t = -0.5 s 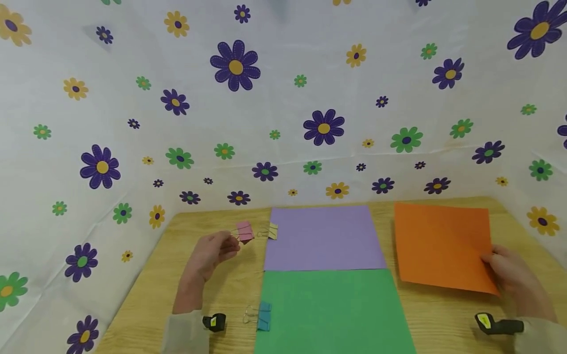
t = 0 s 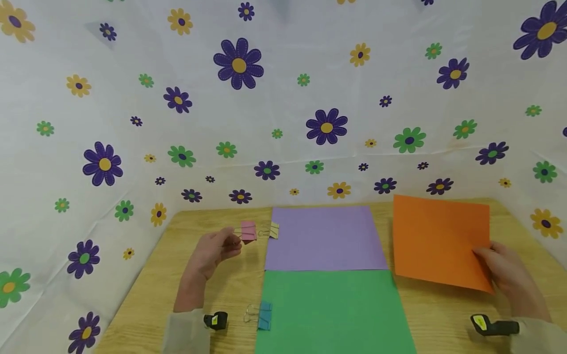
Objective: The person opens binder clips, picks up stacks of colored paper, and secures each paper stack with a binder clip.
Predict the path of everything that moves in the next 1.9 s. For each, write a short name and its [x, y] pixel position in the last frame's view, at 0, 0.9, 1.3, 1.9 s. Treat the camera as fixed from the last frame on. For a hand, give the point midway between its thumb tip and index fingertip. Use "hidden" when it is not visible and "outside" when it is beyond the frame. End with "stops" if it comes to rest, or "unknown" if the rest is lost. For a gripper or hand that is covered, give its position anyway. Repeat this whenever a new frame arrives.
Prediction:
orange paper stack: [440, 242] [429, 231] [421, 229] [414, 229]

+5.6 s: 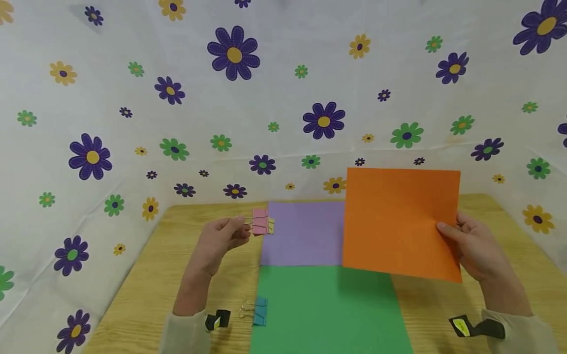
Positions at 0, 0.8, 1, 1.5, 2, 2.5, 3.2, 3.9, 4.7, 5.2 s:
pink binder clip: [260, 222] [261, 222] [263, 225] [261, 225] [262, 224] [261, 224] [264, 224] [266, 224] [271, 224] [277, 226]
orange paper stack: hidden [399, 221] [398, 222] [396, 223] [394, 223] [394, 224] [394, 225] [377, 229] [375, 227] [371, 228]
left hand: [240, 219] [242, 220] [243, 222] [243, 222] [243, 221] [243, 222] [245, 220] [246, 220] [251, 220] [255, 223]

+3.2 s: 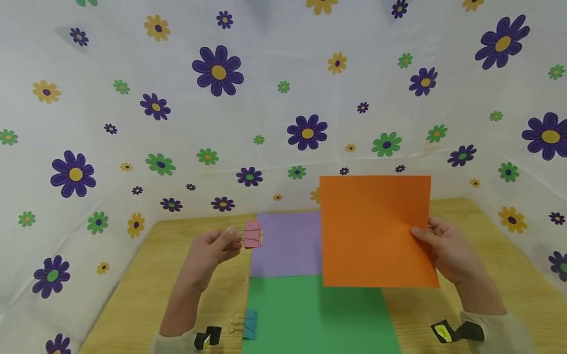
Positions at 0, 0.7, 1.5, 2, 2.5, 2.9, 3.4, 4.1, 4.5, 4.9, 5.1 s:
pink binder clip: [252, 234] [253, 234] [258, 234] [264, 236] [268, 235] [270, 234] [277, 236] [282, 238] stops
orange paper stack: [377, 230] [361, 235] [359, 233] [356, 235] [354, 235] [352, 236] [351, 238] [350, 237] [349, 238] [345, 242] [343, 242]
left hand: [233, 231] [234, 231] [238, 231] [243, 233] [245, 238] [244, 236] [252, 234] [255, 235] stops
right hand: [391, 218] [376, 221] [374, 222] [372, 225] [370, 226] [368, 225] [367, 226] [367, 226] [365, 228] [361, 229] [359, 229]

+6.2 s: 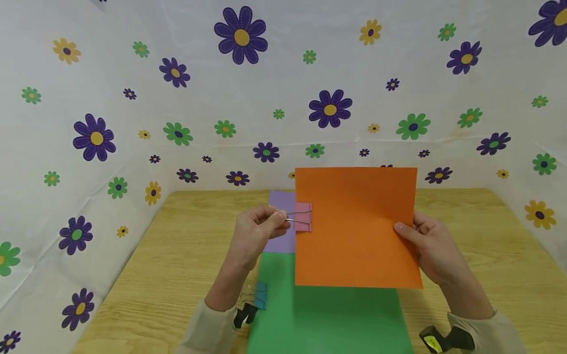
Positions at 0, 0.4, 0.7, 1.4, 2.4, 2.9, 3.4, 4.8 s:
pink binder clip: [303, 217] [302, 216] [301, 215] [302, 217] [308, 220] [323, 227] [340, 228] [397, 240]
orange paper stack: [356, 226] [355, 226] [354, 225] [355, 226] [360, 229] [376, 235] [393, 237] [438, 248]
left hand: [277, 214] [277, 214] [276, 213] [275, 215] [281, 219] [295, 225] [310, 226] [366, 235]
right hand: [375, 214] [373, 214] [373, 214] [373, 215] [379, 219] [394, 221] [407, 222] [449, 235]

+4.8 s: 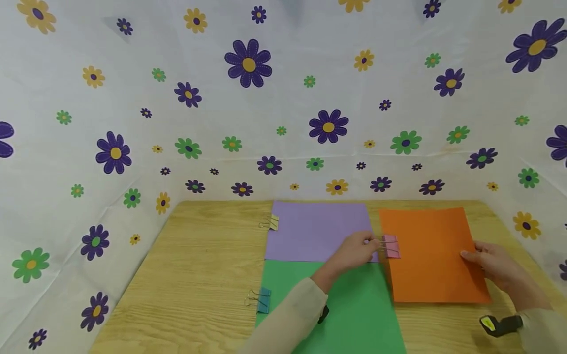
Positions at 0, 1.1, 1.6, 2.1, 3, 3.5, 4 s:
pink binder clip: [391, 247] [410, 250] [409, 250] [408, 251] [405, 252] stops
orange paper stack: [431, 255] [445, 258] [445, 259] stops
left hand: [363, 242] [376, 244] [379, 243] [382, 245] [384, 243] [377, 242] [353, 232]
right hand: [441, 242] [456, 244] unknown

